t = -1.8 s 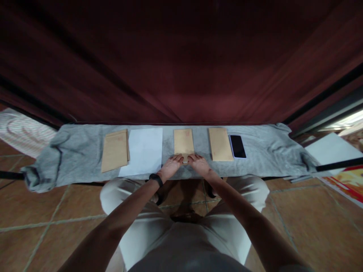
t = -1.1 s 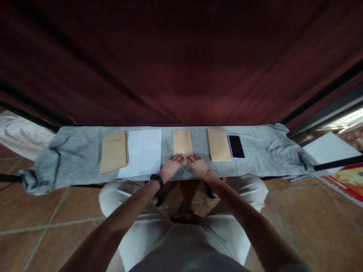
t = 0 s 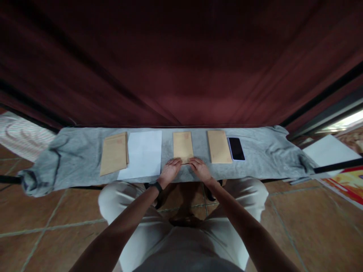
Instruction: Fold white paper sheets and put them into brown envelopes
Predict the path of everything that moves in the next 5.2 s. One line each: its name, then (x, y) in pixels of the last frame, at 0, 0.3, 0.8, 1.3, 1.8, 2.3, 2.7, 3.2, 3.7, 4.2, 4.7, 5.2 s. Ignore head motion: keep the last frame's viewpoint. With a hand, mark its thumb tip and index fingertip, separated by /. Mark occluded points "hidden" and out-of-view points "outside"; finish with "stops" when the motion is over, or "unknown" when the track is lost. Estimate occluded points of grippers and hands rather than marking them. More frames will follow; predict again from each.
brown envelope: (183, 147) (183, 148) (183, 148) (182, 148) (182, 149) (182, 147) (192, 146) (188, 152) stops
left hand: (180, 167)/(183, 164) (180, 165)/(183, 162) (185, 177)/(185, 169) (183, 174)/(184, 165) (180, 171)/(179, 165) (177, 163)/(176, 154) (194, 164)/(189, 155) (183, 166)/(182, 161) (186, 170)/(188, 164) (191, 158)/(189, 149) (187, 153)/(184, 145) (182, 162)/(182, 156)
right hand: (191, 165)/(188, 164) (190, 163)/(189, 163) (182, 170)/(180, 163) (187, 172)/(185, 165) (188, 172)/(187, 164) (188, 171)/(187, 163) (195, 164)/(193, 167) (194, 169)/(189, 169) (191, 177)/(189, 168) (189, 179)/(188, 169) stops

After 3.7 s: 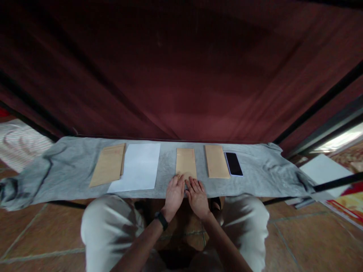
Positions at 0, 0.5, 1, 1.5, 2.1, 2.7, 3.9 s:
left hand: (183, 184)/(185, 177) (188, 171)/(187, 162) (185, 166)/(182, 158) (179, 175)/(180, 169) (180, 180)/(178, 170) (180, 181)/(179, 178) (190, 180)/(185, 179)
right hand: (188, 191)/(186, 181) (186, 195)/(185, 183) (186, 195)/(184, 181) (185, 196)/(183, 181) (188, 197)/(190, 181) (198, 187)/(195, 182) (198, 175)/(198, 178)

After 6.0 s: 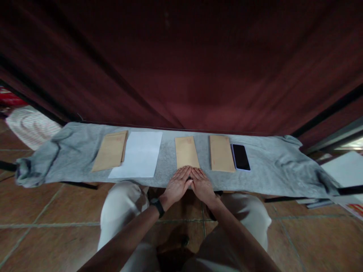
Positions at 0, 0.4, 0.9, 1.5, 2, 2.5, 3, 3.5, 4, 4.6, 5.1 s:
brown envelope: (187, 153) (186, 149) (188, 154) (187, 154) (189, 151) (195, 150) (188, 157) stops
left hand: (192, 181)/(193, 170) (196, 165)/(196, 155) (193, 153)/(192, 144) (181, 175)/(180, 165) (186, 168)/(184, 159) (186, 166)/(179, 161) (182, 172)/(181, 165) (195, 172)/(196, 163) (188, 155)/(184, 147) (183, 175)/(183, 167) (179, 175)/(176, 166)
right hand: (192, 181)/(188, 171) (189, 180)/(188, 172) (189, 180)/(187, 170) (189, 180)/(186, 172) (191, 175)/(188, 167) (201, 169)/(201, 173) (195, 176)/(190, 174) (186, 188)/(184, 181) (186, 187)/(182, 177) stops

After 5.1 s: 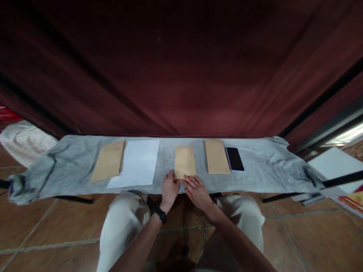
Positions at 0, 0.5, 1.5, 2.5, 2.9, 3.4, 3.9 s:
brown envelope: (185, 162) (185, 161) (183, 160) (190, 158) (189, 159) (189, 160) (211, 154)
left hand: (178, 180)/(174, 172) (177, 180)/(176, 177) (181, 177)/(177, 177) (185, 176)/(182, 175) (190, 187)/(193, 178) (182, 178)/(181, 172) (207, 171)/(207, 167)
right hand: (186, 191)/(181, 182) (186, 191)/(182, 182) (194, 176)/(194, 175) (197, 174)/(198, 176) (197, 174)/(198, 176) unknown

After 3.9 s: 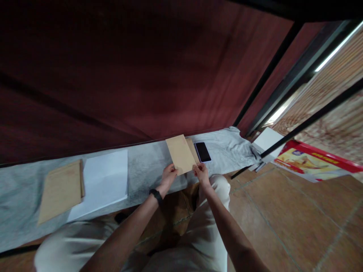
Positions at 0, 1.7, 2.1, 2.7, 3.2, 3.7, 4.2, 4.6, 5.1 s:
brown envelope: (181, 154) (188, 153) stops
left hand: (180, 171)/(179, 166) (185, 165)/(182, 161) (184, 166)/(182, 160) (184, 171)/(187, 163) (182, 169)/(185, 166) (182, 177)/(183, 169) (135, 194)/(123, 188) (126, 197)/(115, 194) (113, 195)/(113, 196)
right hand: (194, 165)/(197, 165) (200, 165)/(200, 162) (200, 165)/(199, 163) (200, 165)/(199, 164) (200, 165)/(199, 164) (201, 168)/(202, 163) (182, 183)/(178, 176) (174, 186)/(171, 178) (174, 186)/(170, 178)

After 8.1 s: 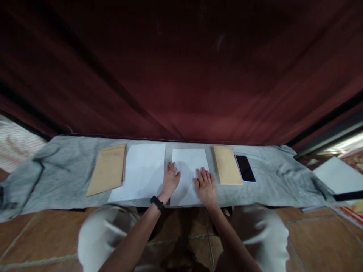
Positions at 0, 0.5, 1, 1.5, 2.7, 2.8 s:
left hand: (178, 172)/(176, 163) (173, 170)/(176, 162) (182, 172)/(184, 164) (191, 185)/(191, 173) (190, 193)/(201, 189) (191, 194)/(200, 189)
right hand: (196, 180)/(198, 171) (195, 177)/(197, 168) (189, 177)/(189, 167) (195, 172)/(195, 164) (200, 177)/(199, 170) (197, 178)/(197, 170)

